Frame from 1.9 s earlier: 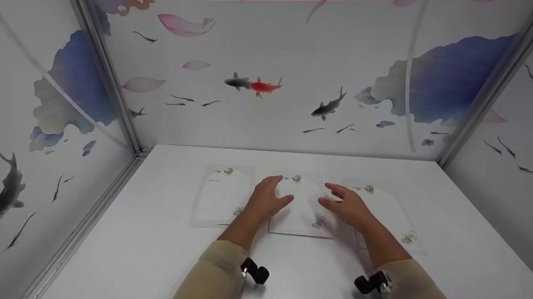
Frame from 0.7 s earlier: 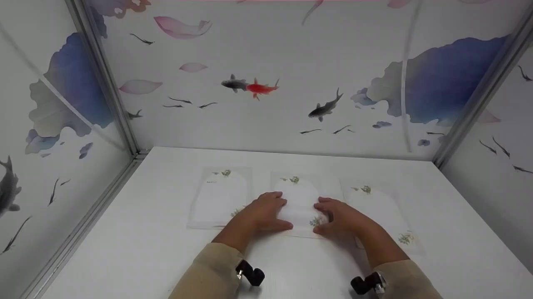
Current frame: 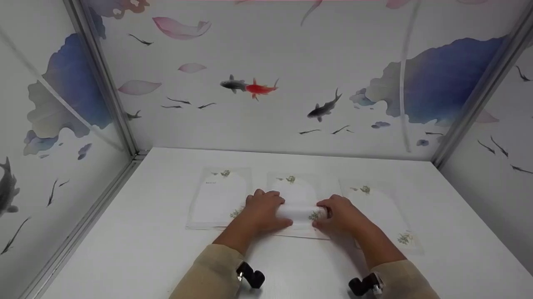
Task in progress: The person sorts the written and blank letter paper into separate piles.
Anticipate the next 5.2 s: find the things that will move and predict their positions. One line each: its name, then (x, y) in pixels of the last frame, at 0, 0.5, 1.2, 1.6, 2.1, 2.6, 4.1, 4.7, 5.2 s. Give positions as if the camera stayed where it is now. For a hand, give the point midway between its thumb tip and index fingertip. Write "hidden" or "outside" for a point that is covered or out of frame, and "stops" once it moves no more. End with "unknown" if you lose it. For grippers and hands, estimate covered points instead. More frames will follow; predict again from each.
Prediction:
blank floral letter paper: (297, 203) (297, 203) (299, 200) (311, 197) (353, 202) (376, 208) (377, 214) stops
left hand: (292, 211) (290, 204) (277, 193) (286, 191) (326, 202) (349, 213) (312, 195) (275, 187) (288, 212)
right hand: (317, 214) (318, 210) (330, 204) (342, 202) (384, 207) (411, 215) (352, 196) (324, 187) (312, 215)

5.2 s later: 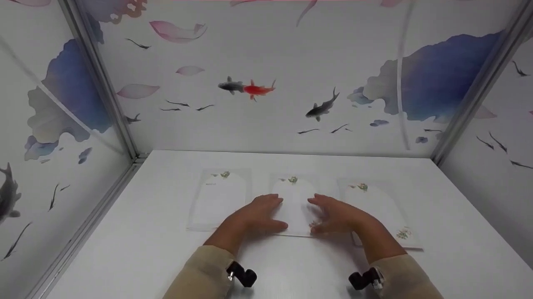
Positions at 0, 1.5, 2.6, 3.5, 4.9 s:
blank floral letter paper: (297, 204) (298, 205) (322, 199) (373, 213) (378, 214)
left hand: (288, 212) (287, 204) (297, 194) (352, 214) (341, 208)
right hand: (312, 215) (321, 204) (352, 200) (404, 209) (384, 197)

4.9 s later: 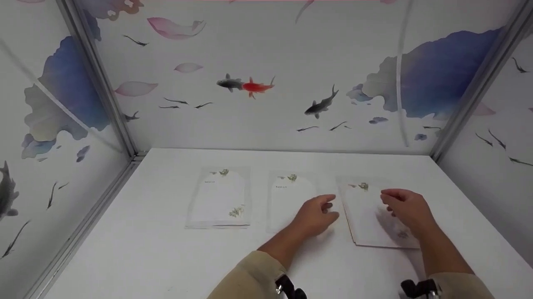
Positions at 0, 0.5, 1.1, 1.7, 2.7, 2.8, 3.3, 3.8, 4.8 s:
written floral letter paper: (295, 202) (295, 202) (295, 202) (295, 202) (295, 200) (296, 199) (297, 200) (294, 197) (236, 193)
left hand: (340, 205) (299, 191) (273, 187) (280, 208) (282, 210) (281, 210) (279, 205) (270, 193) (214, 188)
right hand: (383, 194) (343, 187) (314, 187) (311, 216) (313, 216) (314, 216) (319, 208) (323, 200) (267, 195)

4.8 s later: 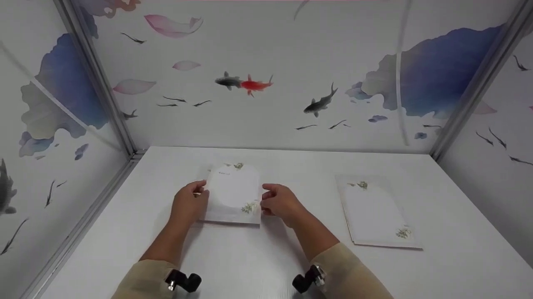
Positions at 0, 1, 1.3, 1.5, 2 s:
written floral letter paper: (233, 192) (221, 195) stops
left hand: (212, 187) (198, 190) (216, 180) (235, 177) (268, 177)
right hand: (265, 194) (256, 196) (269, 188) (285, 183) (322, 180)

